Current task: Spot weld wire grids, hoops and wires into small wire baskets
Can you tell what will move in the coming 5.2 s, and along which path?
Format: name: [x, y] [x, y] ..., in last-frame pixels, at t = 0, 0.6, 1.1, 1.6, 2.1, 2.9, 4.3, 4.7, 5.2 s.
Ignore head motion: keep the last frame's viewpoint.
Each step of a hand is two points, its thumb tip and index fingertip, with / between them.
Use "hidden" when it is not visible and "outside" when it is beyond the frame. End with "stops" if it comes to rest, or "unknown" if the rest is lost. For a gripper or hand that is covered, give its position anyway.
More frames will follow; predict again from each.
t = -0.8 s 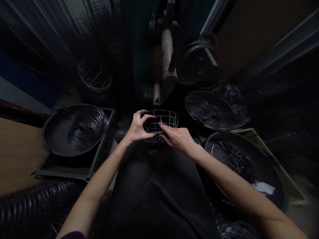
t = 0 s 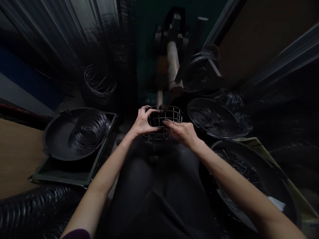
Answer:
small round wire basket: [163, 122] [161, 121] [160, 113] [156, 116] [161, 130] [164, 129] [161, 116] [159, 114] [155, 125]
short wire piece: hidden hidden hidden hidden [189, 149] [165, 127] [170, 111] hidden hidden
left hand: [158, 129]/[158, 113] [158, 121]/[157, 106] [157, 117]/[152, 97] [147, 124]/[134, 106] [155, 139]/[155, 123] [158, 137]/[159, 119] [159, 114]/[157, 99] [148, 123]/[138, 103] [149, 130]/[141, 109]
right hand: [165, 127]/[162, 121] [170, 118]/[170, 118] [184, 122]/[184, 118] [219, 190]/[223, 193] [190, 151]/[188, 147] [169, 135]/[163, 130] [171, 111]/[171, 110] [219, 180]/[222, 183] [226, 183]/[227, 186]

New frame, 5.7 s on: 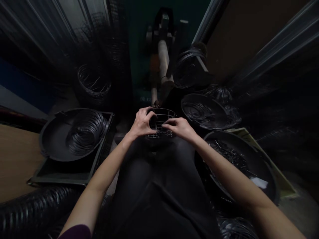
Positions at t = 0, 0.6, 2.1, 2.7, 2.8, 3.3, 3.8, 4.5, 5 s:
small round wire basket: [161, 123] [159, 120] [155, 114] [155, 110] [154, 110] [148, 117] [159, 124] [159, 120] [156, 118]
short wire piece: [162, 125] [158, 116] [164, 110] hidden hidden hidden hidden hidden hidden
short wire piece: hidden hidden hidden hidden hidden [224, 169] [161, 125] [160, 116] [160, 111]
left hand: [156, 130]/[155, 118] [157, 126]/[154, 114] [156, 114]/[151, 100] [145, 120]/[138, 99] [145, 120]/[137, 102] [142, 124]/[132, 105] [153, 131]/[154, 117] [155, 127]/[154, 113] [155, 122]/[154, 108]
right hand: [162, 127]/[163, 128] [163, 127]/[157, 119] [166, 111]/[166, 111] [209, 148]/[209, 149] [211, 166]/[215, 170] [219, 171]/[219, 170] [160, 129]/[159, 124] [165, 126]/[158, 121] [163, 120]/[160, 116]

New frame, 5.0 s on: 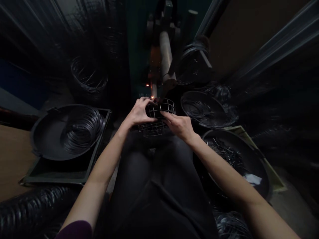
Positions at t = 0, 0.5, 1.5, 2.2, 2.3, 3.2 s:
small round wire basket: [157, 117] [155, 111] [155, 107] [157, 122] [157, 122] [157, 118]
short wire piece: hidden hidden [214, 174] [160, 124] [160, 122] [160, 111]
left hand: [155, 120]/[154, 105] [154, 111]/[152, 95] [143, 118]/[132, 100] [151, 130]/[153, 116] [152, 130]/[154, 115] [153, 122]/[154, 106]
right hand: [164, 119]/[161, 114] [165, 108]/[165, 107] [216, 172]/[216, 174] [161, 126]/[161, 125] [161, 128]/[158, 121] [162, 120]/[158, 115]

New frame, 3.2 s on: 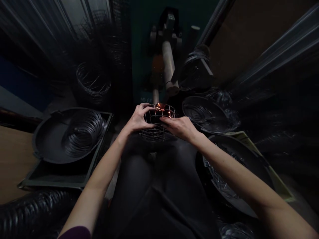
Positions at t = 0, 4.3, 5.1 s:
round wire grid basket frame: hidden [153, 165] [159, 160]
left hand: [155, 125]/[156, 110] [104, 186]/[100, 173] [144, 146]/[145, 143]
right hand: [163, 123]/[159, 118] [170, 152]/[170, 151] [205, 52]/[201, 50]

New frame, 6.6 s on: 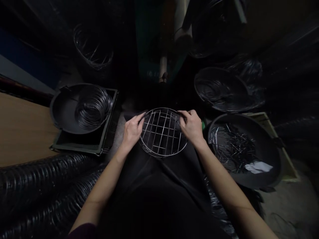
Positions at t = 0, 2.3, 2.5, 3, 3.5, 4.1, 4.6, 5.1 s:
thin wire hoop: hidden hidden [165, 128] [163, 134] hidden hidden hidden hidden
large wire hoop: hidden [93, 110] [75, 111] [159, 130] [162, 133] [163, 131] [165, 134] [162, 135]
left hand: [144, 118]/[146, 113] [87, 116]/[82, 114] [60, 117]/[57, 114] [146, 108]/[147, 108] [153, 116]/[155, 112] [152, 116]/[155, 112] [153, 117]/[154, 114] [148, 111]/[151, 108]
right hand: [181, 116]/[176, 112] [212, 105]/[214, 108] [170, 141]/[169, 146] [186, 149]/[182, 145] [185, 141]/[185, 135] [180, 145]/[182, 138] [164, 160]/[180, 146] [175, 154]/[180, 145]

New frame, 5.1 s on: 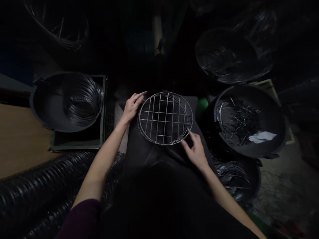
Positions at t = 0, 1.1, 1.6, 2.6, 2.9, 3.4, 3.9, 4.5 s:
round wire grid basket frame: [165, 118] [168, 116] [161, 114] [167, 97] [171, 98] [169, 80] [167, 71] [167, 65]
large wire hoop: [165, 119] [168, 117] [162, 114] [168, 85] [173, 86] [169, 62] [166, 52] [166, 44]
short wire piece: hidden hidden hidden [226, 108] [179, 105] [168, 77] [166, 69] [167, 57]
left hand: [145, 94]/[148, 90] [153, 99]/[155, 94] [151, 96]/[152, 91] [164, 112]/[163, 82] [164, 111]/[167, 84] [157, 95]/[158, 68] [155, 88]/[157, 61] [155, 78]/[155, 48]
right hand: [181, 137]/[185, 126] [184, 136]/[186, 126] [166, 138]/[186, 123] [225, 114]/[228, 106] [182, 107]/[177, 108] [172, 90]/[163, 85] [171, 84]/[162, 81] [169, 71]/[161, 68]

